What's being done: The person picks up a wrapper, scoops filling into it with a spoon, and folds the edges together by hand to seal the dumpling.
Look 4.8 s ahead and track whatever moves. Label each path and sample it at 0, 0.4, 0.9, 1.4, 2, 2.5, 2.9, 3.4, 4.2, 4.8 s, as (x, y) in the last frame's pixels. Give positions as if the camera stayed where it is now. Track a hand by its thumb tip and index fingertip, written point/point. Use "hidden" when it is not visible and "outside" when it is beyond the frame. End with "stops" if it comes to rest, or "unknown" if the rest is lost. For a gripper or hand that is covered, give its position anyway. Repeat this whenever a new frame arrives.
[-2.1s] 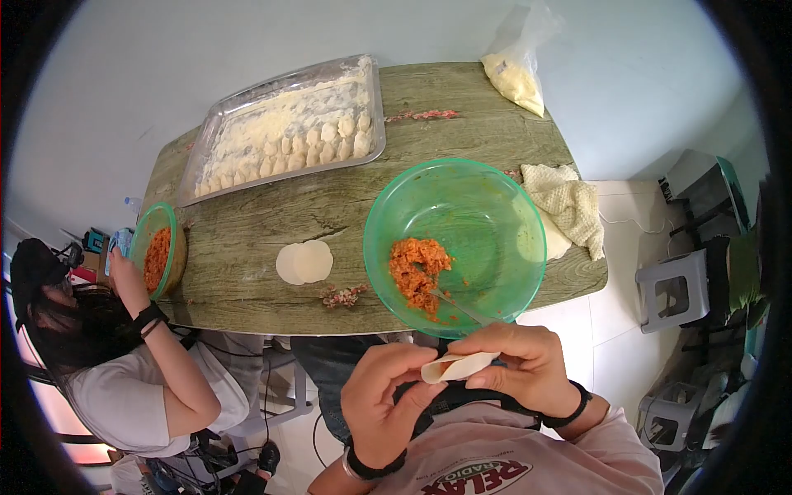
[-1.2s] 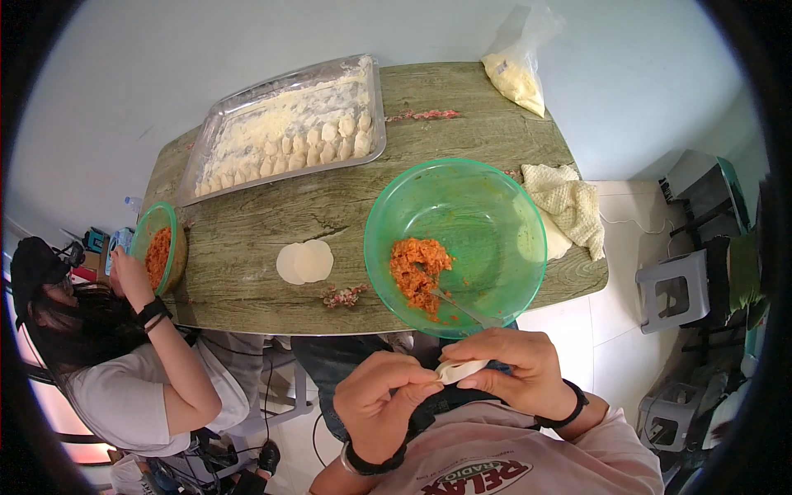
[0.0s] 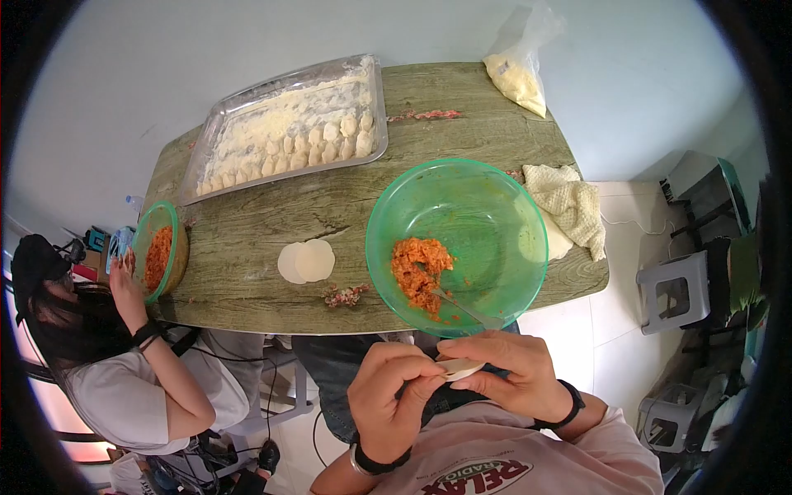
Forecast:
folded white dumpling: (459, 369) (460, 369) (459, 371) (460, 370) (444, 388) (443, 382) (436, 381) (419, 370) (438, 383) (448, 385)
left hand: (445, 375)/(433, 367) (444, 376)/(436, 363) (445, 375)/(435, 369) (453, 375)/(435, 367) (444, 405)/(458, 321) (417, 372)/(439, 322) (408, 366)/(438, 339) (372, 352)/(420, 332) (399, 363)/(457, 357) (421, 360)/(465, 350)
right hand: (457, 386)/(445, 344) (457, 385)/(442, 341) (454, 389)/(440, 342) (447, 389)/(437, 343) (455, 402)/(435, 373) (458, 373)/(433, 366) (450, 374)/(435, 360) (468, 382)/(440, 322) (450, 355)/(406, 360) (442, 360)/(423, 364)

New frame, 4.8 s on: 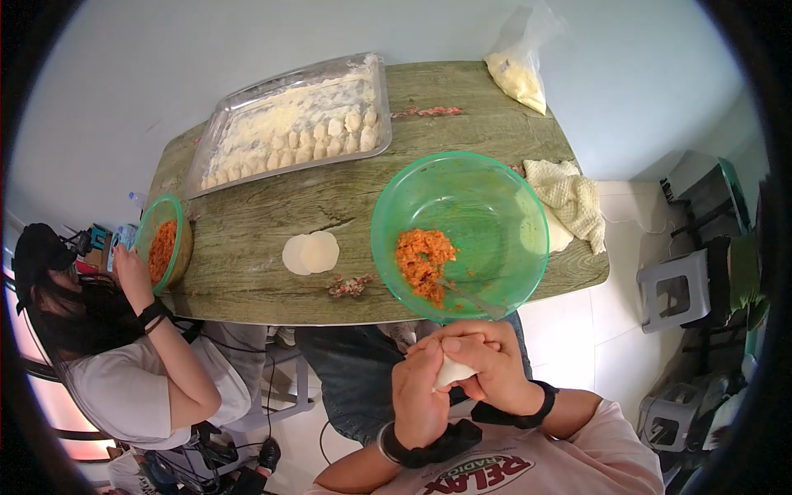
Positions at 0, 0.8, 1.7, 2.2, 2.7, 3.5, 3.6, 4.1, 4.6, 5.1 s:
folded white dumpling: (453, 370) (488, 356) (402, 264) (258, 134) (340, 85) hidden hidden hidden hidden (369, 96)
left hand: (426, 345)/(469, 336) (516, 369)/(495, 315) (412, 283)/(400, 242) (264, 129)/(257, 124) (348, 85)/(339, 83) (364, 97)/(361, 92) (362, 101)/(360, 98) (362, 94)/(358, 87) (475, 91)/(468, 83) (496, 346)/(496, 316)
right hand: (447, 344)/(427, 349) (519, 294)/(447, 302) (608, 295)/(561, 249) (579, 258)/(593, 237) (576, 250)/(588, 233) (574, 255)/(580, 240) (574, 255)/(580, 242) (567, 256)/(573, 245) (558, 252)/(572, 233) (564, 244)/(567, 215)

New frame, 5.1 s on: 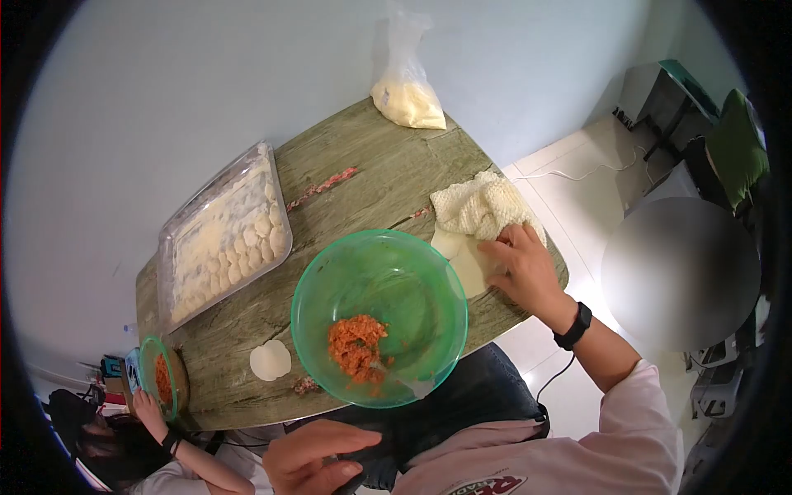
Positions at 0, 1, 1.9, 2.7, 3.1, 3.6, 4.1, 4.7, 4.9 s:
round dumpling wrapper: hidden hidden (434, 323) (332, 410) stops
metal spoon: (401, 380) (401, 380) (401, 380) (386, 362) (373, 355) (369, 340) (380, 348) (394, 343) (395, 338)
left hand: (359, 462)/(361, 435) (327, 451)/(329, 431) (372, 422)/(395, 374) (318, 421)/(326, 391) (321, 417)/(330, 389) (321, 417)/(329, 389) (322, 416)/(329, 389) (322, 417)/(330, 389) (317, 419)/(329, 389)
right hand: (495, 277)/(485, 249) (489, 273)/(477, 248) (449, 353)/(436, 303) (411, 382)/(391, 368) (389, 366)/(378, 353) (388, 348)/(382, 336) (393, 352)/(396, 344) (402, 316)/(404, 329) (414, 308)/(412, 321)

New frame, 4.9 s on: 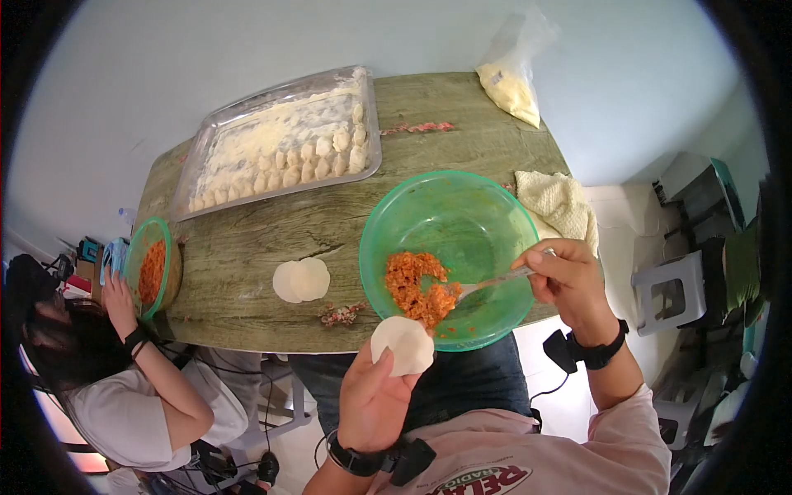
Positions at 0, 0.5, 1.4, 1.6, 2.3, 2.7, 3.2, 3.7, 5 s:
round dumpling wrapper: (402, 346) (428, 328) (430, 336) (450, 346) (444, 348) (445, 345) (437, 343) (399, 351) (430, 357)
metal spoon: (489, 283) (471, 339) (485, 345) (480, 347) (491, 341) (491, 342) (499, 331) (459, 320) (440, 325)
left hand: (385, 352)/(401, 321) (365, 317)/(430, 297) (377, 329)/(428, 305) (386, 331)/(447, 313) (386, 334)/(442, 319) (397, 335)/(441, 319) (397, 337)/(436, 315) (421, 384)/(387, 321) (432, 397)/(420, 326)
right hand: (532, 254)/(519, 267) (504, 380)/(500, 359) (535, 360)/(531, 339) (538, 318)/(522, 327) (557, 315)/(540, 319) (548, 317)/(534, 321) (562, 328)/(546, 323) (485, 345)/(480, 327) (456, 381)/(448, 376)

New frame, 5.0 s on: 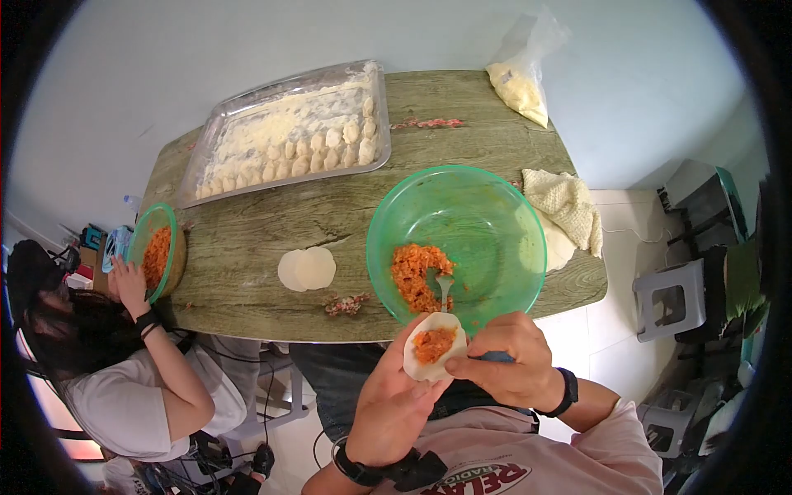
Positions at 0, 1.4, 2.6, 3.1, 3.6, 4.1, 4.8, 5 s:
round dumpling wrapper: (434, 346) (446, 377) (445, 379) (439, 378) (439, 381) (440, 372) (455, 361) (456, 362)
left hand: (436, 385)/(425, 316) (458, 390)/(450, 357) (457, 390)/(451, 355) (458, 387)/(445, 348) (463, 385)/(445, 345) (448, 381)/(442, 351) (426, 370)/(422, 359) (427, 370)/(423, 362)
right hand: (459, 372)/(451, 366) (475, 375)/(474, 361) (469, 370)/(473, 360) (463, 376)/(468, 360) (463, 377)/(469, 363) (456, 382)/(450, 344) (466, 373)/(459, 345) (466, 373)/(459, 345)

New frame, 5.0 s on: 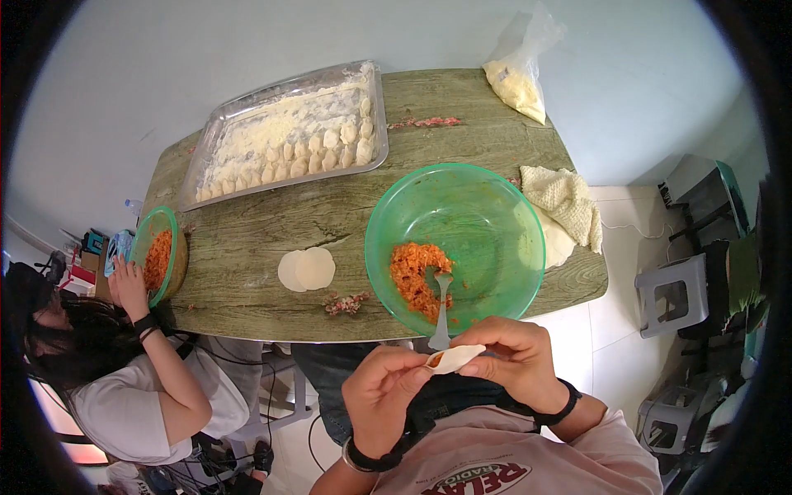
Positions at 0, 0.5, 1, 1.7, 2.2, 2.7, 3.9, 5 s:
round dumpling wrapper: (454, 359) (461, 359) (462, 358) (460, 361) (460, 366) (457, 367) (467, 340) (371, 372)
left hand: (426, 368)/(422, 359) (437, 370)/(427, 364) (445, 372)/(428, 354) (442, 372)/(434, 358) (438, 371)/(432, 362) (439, 370)/(431, 363) (393, 360)/(395, 321) (344, 344)/(383, 310)
right hand: (465, 370)/(457, 343) (449, 383)/(446, 342) (455, 374)/(454, 338) (450, 381)/(448, 346) (449, 380)/(443, 348) (448, 377)/(440, 347) (458, 360)/(459, 327) (421, 397)/(384, 369)

